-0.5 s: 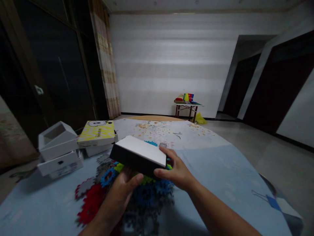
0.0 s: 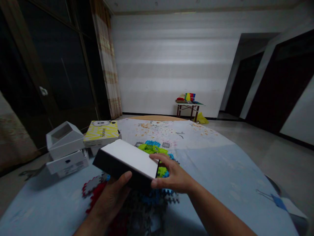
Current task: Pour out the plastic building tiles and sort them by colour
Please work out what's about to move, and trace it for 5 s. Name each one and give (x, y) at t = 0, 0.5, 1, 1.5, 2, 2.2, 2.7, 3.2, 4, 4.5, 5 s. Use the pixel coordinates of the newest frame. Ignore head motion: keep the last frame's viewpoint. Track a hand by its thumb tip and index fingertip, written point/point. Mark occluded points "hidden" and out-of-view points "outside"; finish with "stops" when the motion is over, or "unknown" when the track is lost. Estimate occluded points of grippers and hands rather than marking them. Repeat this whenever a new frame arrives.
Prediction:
small black box: (120, 172) (127, 177) (133, 183) (130, 180) (137, 176) (136, 178) (118, 158) (110, 149) (110, 139) (101, 137) (140, 167)
white box lid: (132, 157) (141, 166) (147, 173) (143, 168) (144, 151) (145, 154) (165, 138) (168, 138) (169, 138) (169, 138) (150, 149)
white window tiles: hidden hidden hidden hidden (144, 174) (143, 176) (128, 157) (126, 159) (96, 186) stops
left hand: (129, 172)/(127, 158) (131, 175)/(137, 166) (134, 181)/(146, 175) (131, 174)/(143, 172) (129, 173)/(136, 169) (128, 171)/(137, 167) (125, 157)/(127, 154) (118, 148)/(118, 148) (112, 136)/(110, 134) (99, 131)/(105, 132) (131, 157)/(143, 152)
right hand: (153, 188)/(150, 157) (161, 199)/(150, 164) (162, 192)/(153, 158) (161, 195)/(153, 167) (172, 158)/(159, 150) (161, 171)/(156, 153) (178, 143)/(174, 140) (179, 142)/(175, 140) (180, 143)/(176, 140) (180, 142)/(176, 139) (166, 167)/(158, 151)

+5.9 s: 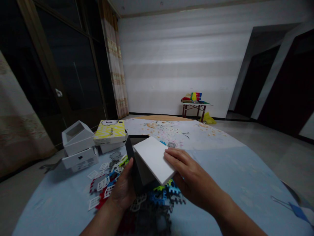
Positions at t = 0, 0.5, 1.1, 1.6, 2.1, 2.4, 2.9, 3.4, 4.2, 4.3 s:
small black box: (141, 170) (145, 172) (138, 157) (144, 130) (137, 138) stops
white box lid: (155, 158) (151, 157) (145, 146) (145, 127) (137, 136) stops
white window tiles: (104, 182) (104, 182) (104, 182) (104, 182) (104, 182) (104, 182) (104, 182) (146, 180) (155, 182) (155, 183)
pile of colourful plastic tiles: (147, 200) (147, 200) (147, 200) (147, 200) (147, 200) (147, 200) (146, 184) (148, 191) (152, 189) (152, 190)
left hand: (136, 161)/(147, 155) (134, 162)/(146, 154) (123, 154)/(132, 149) (98, 159)/(103, 158) (103, 164)/(106, 163) (106, 165)/(108, 163) (113, 166)/(110, 162) (123, 165)/(125, 161) (136, 154)/(138, 154) (136, 155)/(139, 155)
right hand: (177, 171)/(161, 156) (174, 163)/(172, 141) (156, 151)/(154, 150) (148, 128)/(148, 130) (141, 133)/(141, 135) (155, 138)/(156, 139) (138, 152)/(141, 144) (143, 161)/(140, 160) (156, 152)/(158, 147) (156, 154)/(157, 150)

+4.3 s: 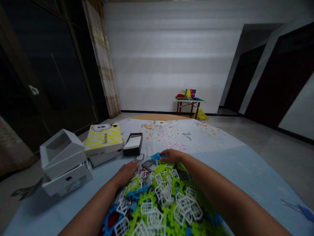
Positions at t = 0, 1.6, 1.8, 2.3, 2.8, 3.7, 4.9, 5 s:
white window tiles: (166, 200) (146, 226) (152, 215) (159, 207) hidden hidden hidden hidden
pile of colourful plastic tiles: (157, 200) (147, 215) (148, 211) (154, 205) (161, 194) (173, 196) (169, 193) (168, 193)
right hand: (160, 162)/(160, 156) (165, 187)/(163, 165) (186, 169)/(181, 162) outside outside outside outside/(195, 207) outside/(193, 199)

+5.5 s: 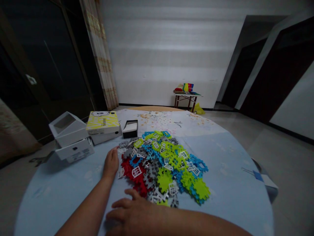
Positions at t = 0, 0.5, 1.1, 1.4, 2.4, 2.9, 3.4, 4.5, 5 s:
pile of colourful plastic tiles: (162, 167) (165, 162) (167, 161) (167, 159) (164, 165) (159, 166) (150, 161) (156, 173) (156, 172)
left hand: (115, 150)/(120, 147) (135, 168)/(131, 151) (143, 175)/(148, 152) (143, 168)/(148, 152) (139, 136)/(134, 130) (132, 144)/(131, 141) (128, 144)/(130, 143) (123, 146)/(128, 147) (138, 155)/(133, 151)
right hand: outside (153, 203)/(151, 202) (159, 197)/(154, 195) (158, 197)/(153, 166) (176, 142)/(178, 136) (164, 148)/(165, 144) (152, 130)/(157, 129) (176, 157)/(182, 148) (173, 144)/(176, 138)

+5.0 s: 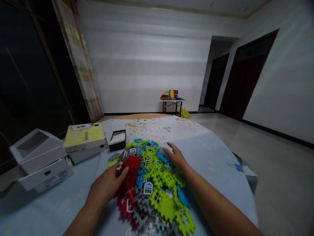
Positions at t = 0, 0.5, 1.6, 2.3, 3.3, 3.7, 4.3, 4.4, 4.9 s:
right hand: (163, 150)/(165, 144) (162, 160)/(164, 153) (158, 155)/(157, 150) (160, 227)/(149, 180) outside/(147, 201) (155, 228)/(145, 185) (180, 157)/(179, 150) unknown

